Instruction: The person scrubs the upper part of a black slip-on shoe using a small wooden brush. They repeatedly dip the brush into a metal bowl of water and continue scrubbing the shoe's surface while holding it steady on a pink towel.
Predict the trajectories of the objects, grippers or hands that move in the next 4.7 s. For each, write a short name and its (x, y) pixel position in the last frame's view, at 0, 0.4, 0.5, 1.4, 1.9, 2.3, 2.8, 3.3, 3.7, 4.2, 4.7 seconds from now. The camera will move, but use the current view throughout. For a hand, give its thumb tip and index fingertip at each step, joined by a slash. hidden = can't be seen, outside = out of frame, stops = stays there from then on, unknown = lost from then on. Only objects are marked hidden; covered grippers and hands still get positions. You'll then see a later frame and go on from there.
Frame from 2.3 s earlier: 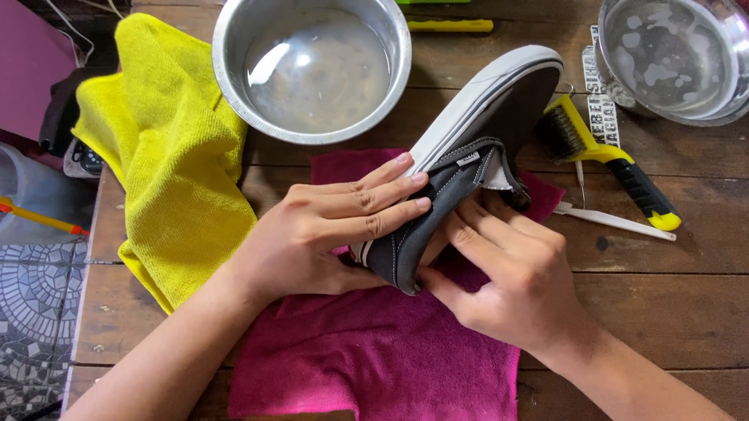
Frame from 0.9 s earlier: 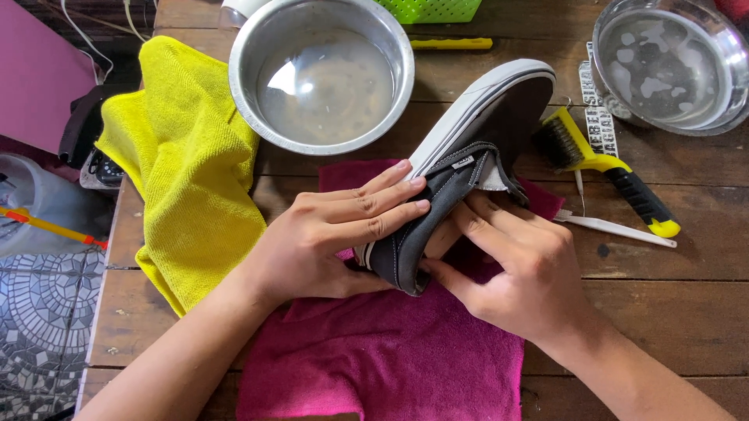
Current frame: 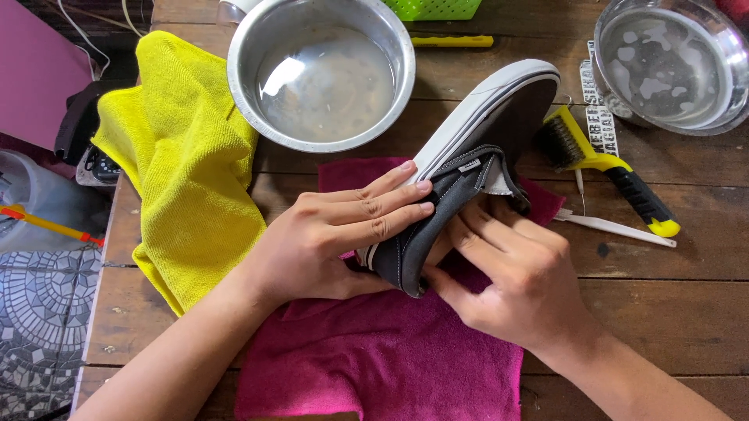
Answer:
small wooden scrub brush: (442, 243) (444, 242) (443, 246) (456, 229) (451, 229) (440, 226) (449, 212) (446, 239) (558, 257) (676, 139) (722, 96)
left hand: (405, 284)/(428, 211) (405, 285)/(429, 209) (406, 288)/(430, 213) (412, 290)/(435, 216) (411, 289)/(428, 208) (406, 283)/(416, 195) (411, 281)/(421, 198) (413, 275)/(417, 195) (408, 272)/(406, 181) (411, 273)/(407, 180) (420, 284)/(430, 202)
right hand: (428, 251)/(441, 223) (429, 251)/(438, 231) (425, 257)/(442, 244) (434, 245)/(463, 246) (424, 241)/(450, 230) (411, 240)/(438, 208) (421, 217)/(458, 189) (429, 268)/(440, 214) (619, 279)/(539, 206) (739, 128)/(655, 109) (748, 112)/(701, 89)

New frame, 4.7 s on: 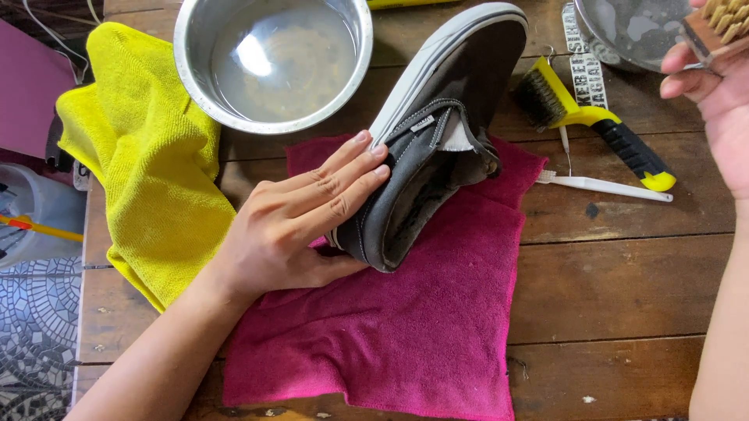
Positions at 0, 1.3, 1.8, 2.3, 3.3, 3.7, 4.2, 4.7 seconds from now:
black slip-on shoe with white sole: (431, 131) (444, 146) (443, 148) (439, 147) (440, 144) stops
small wooden scrub brush: (720, 26) (691, 8) (691, 9) (691, 8) (690, 5) (691, 8) (702, 5) (699, 6)
left hand: (386, 260)/(387, 173) (352, 227)/(393, 174) (351, 230)/(392, 176) (388, 263)/(401, 177) (391, 259)/(399, 177) stops
right hand: (748, 41)/(697, 21) (696, 24)/outside (699, 21)/(710, 3) (704, 18)/(716, 5) (701, 18)/(716, 2) (708, 14)/outside (710, 12)/outside (722, 9)/outside

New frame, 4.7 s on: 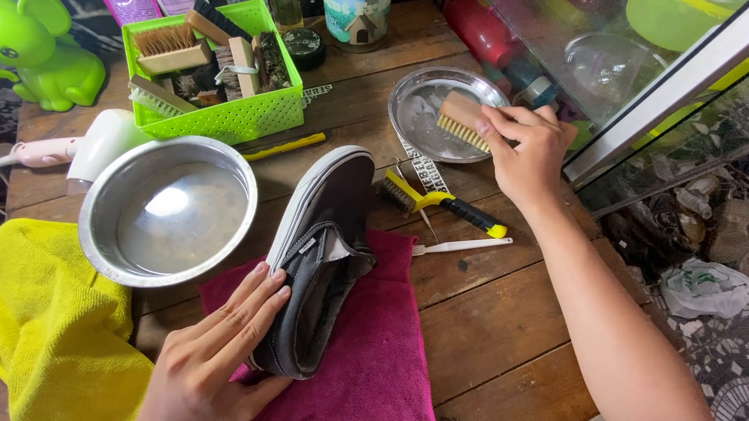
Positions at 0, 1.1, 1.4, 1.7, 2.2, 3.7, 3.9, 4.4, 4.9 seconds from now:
black slip-on shoe with white sole: (317, 255) (315, 255) (314, 255) (301, 249) (297, 249) stops
small wooden scrub brush: (468, 120) (534, 87) (534, 78) (515, 119) (347, 294) (314, 312) (310, 318) (315, 313) (310, 310)
left hand: (301, 361)/(288, 294) (302, 366)/(287, 294) (300, 363)/(286, 294) (293, 361)/(272, 289) (294, 356)/(273, 289) (280, 355)/(270, 288) (283, 351)/(271, 289) stops
right hand: (480, 121)/(483, 110) (534, 116)/(524, 101) (524, 116)/(514, 100) (535, 118)/(492, 99) (335, 306)/(348, 270) (346, 290)/(322, 295) (326, 292)/(321, 300) (308, 349)/(316, 298) (303, 340)/(302, 295)

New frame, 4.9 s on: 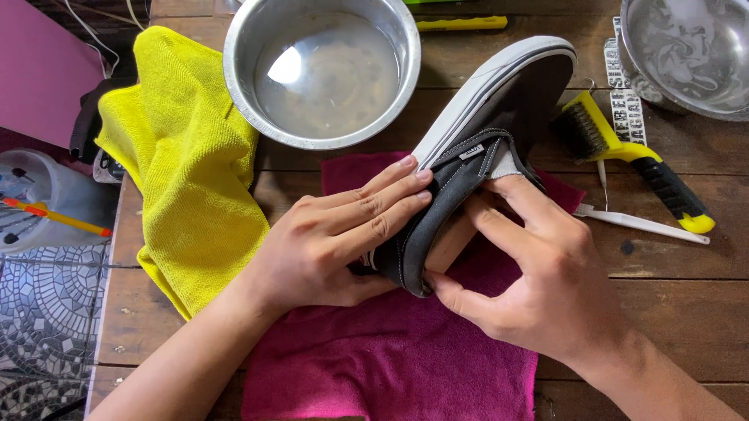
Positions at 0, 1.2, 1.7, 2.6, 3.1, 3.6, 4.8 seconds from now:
black slip-on shoe with white sole: (470, 158) (470, 160) (459, 159) (457, 160) (452, 154) (464, 159) (478, 167)
small wooden scrub brush: (454, 236) (452, 231) (445, 224) (457, 217) (440, 225) (453, 215) (466, 259)
left hand: (418, 276)/(428, 200) (415, 276)/(426, 199) (413, 280)/(421, 191) (415, 279)/(425, 197) (410, 274)/(417, 188) (413, 276)/(422, 192) (415, 279)/(436, 213)
right hand: (433, 264)/(452, 216) (437, 242)/(445, 213) (432, 247)/(457, 245) (445, 241)/(478, 238) (430, 243)/(459, 242) (435, 232)/(454, 227) (464, 280)/(459, 261)

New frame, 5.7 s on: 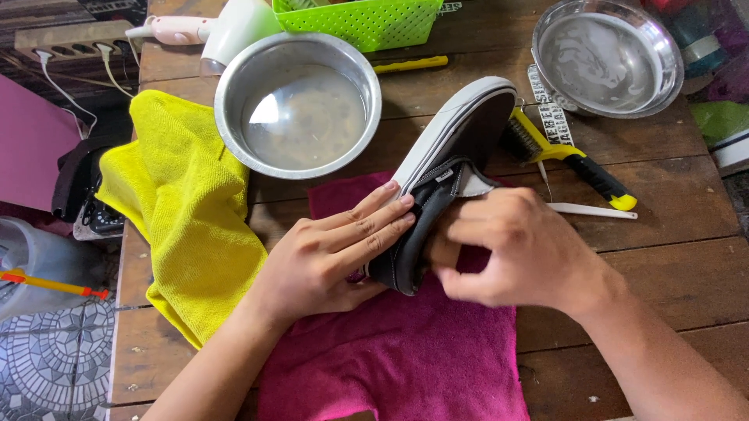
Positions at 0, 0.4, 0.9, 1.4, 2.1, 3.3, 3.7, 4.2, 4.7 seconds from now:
small wooden scrub brush: (445, 246) (452, 251) (445, 243) (447, 245) (449, 245) (440, 239) (428, 255) (437, 243) (446, 241)
right hand: (442, 270)/(463, 261) (451, 276)/(475, 268) (436, 269)/(462, 259) (445, 275)/(445, 264) (447, 273)/(452, 249) (443, 257)/(454, 252) (423, 280)/(438, 256) (437, 266)/(452, 261) (448, 272)/(466, 259)

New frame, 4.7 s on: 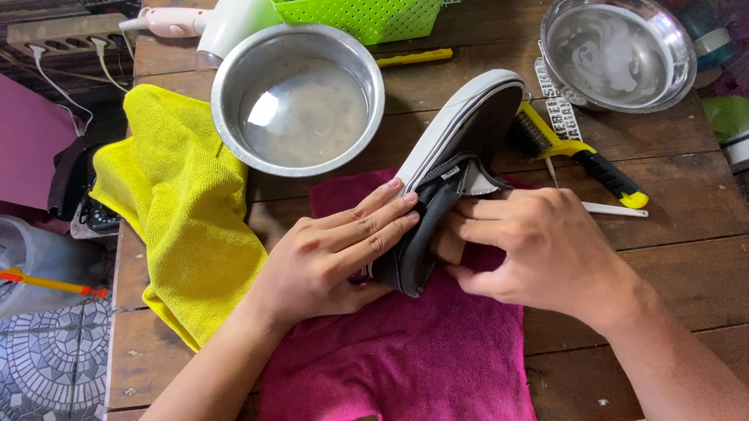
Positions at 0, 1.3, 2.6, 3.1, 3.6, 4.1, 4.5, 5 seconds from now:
small wooden scrub brush: (451, 242) (439, 227) (441, 225) (434, 230) (466, 245) (463, 247) (448, 264) (456, 241)
right hand: (453, 274)/(472, 261) (426, 252)/(444, 249) (431, 251)/(447, 244) (429, 259)/(442, 258) (470, 296)/(449, 259) (454, 283)/(445, 253) (441, 305)/(431, 269) (448, 265)/(444, 227)

